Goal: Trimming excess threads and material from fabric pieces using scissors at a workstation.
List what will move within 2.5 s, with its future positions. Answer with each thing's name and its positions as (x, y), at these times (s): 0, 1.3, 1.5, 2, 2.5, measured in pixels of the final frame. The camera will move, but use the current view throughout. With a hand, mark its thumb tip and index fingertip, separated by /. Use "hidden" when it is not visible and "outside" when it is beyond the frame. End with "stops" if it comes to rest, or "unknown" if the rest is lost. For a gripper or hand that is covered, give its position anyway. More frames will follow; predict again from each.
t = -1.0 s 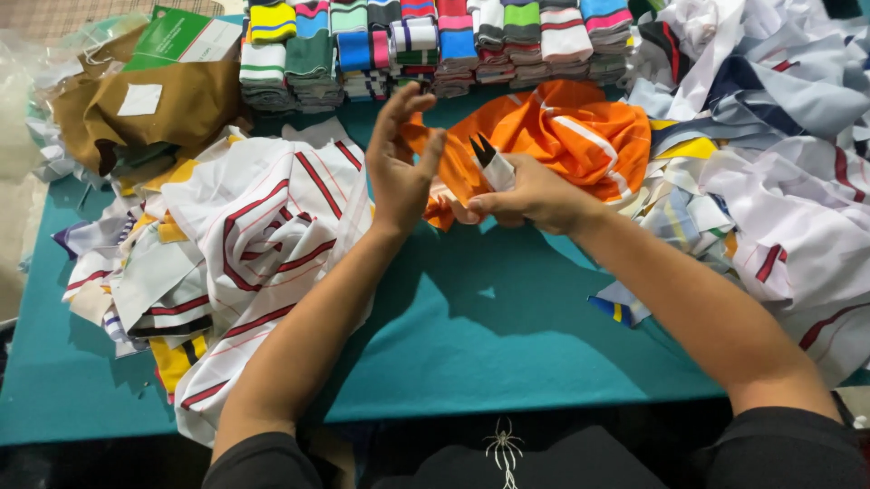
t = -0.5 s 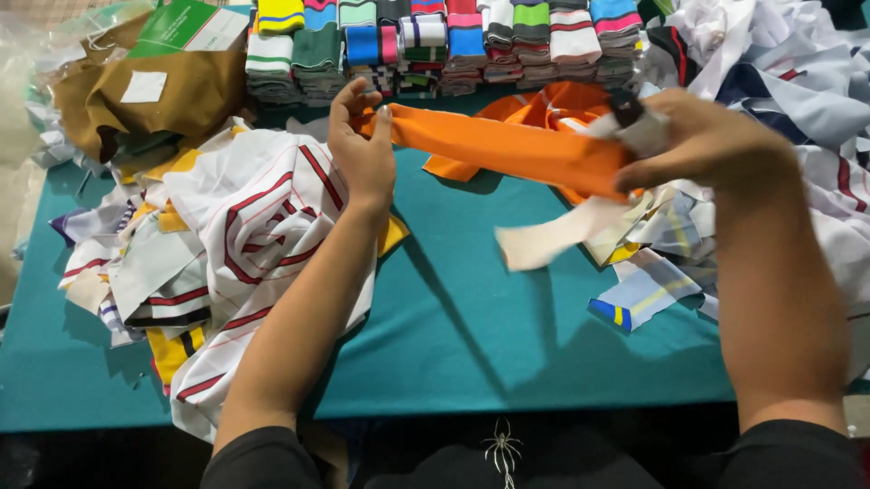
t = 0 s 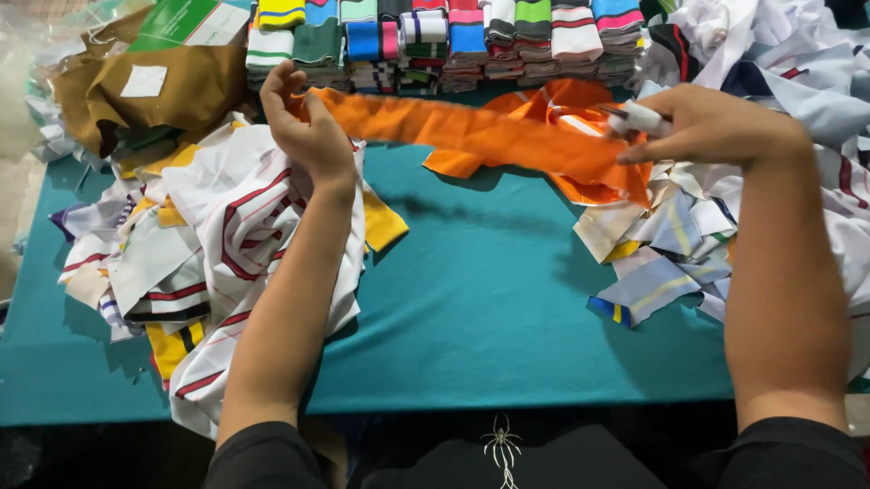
thread snips with white handle: (642, 120) (699, 43) (794, 20) (559, 153) (518, 160)
orange fabric with white stripes: (571, 122) (566, 140) (568, 142) (485, 131) (482, 131)
orange fabric strip with pale end: (483, 133) (633, 99) (734, 70) (737, 114) (737, 114)
left hand: (306, 99)/(290, 67) (484, 183)/(482, 140) (480, 187)/(486, 164) (344, 90)/(373, 95) (509, 203)/(494, 158)
right hand: (618, 161)/(617, 153) (656, 52)/(655, 53) (767, 22)/(791, 35) (581, 181)/(580, 162) (515, 161)/(519, 166)

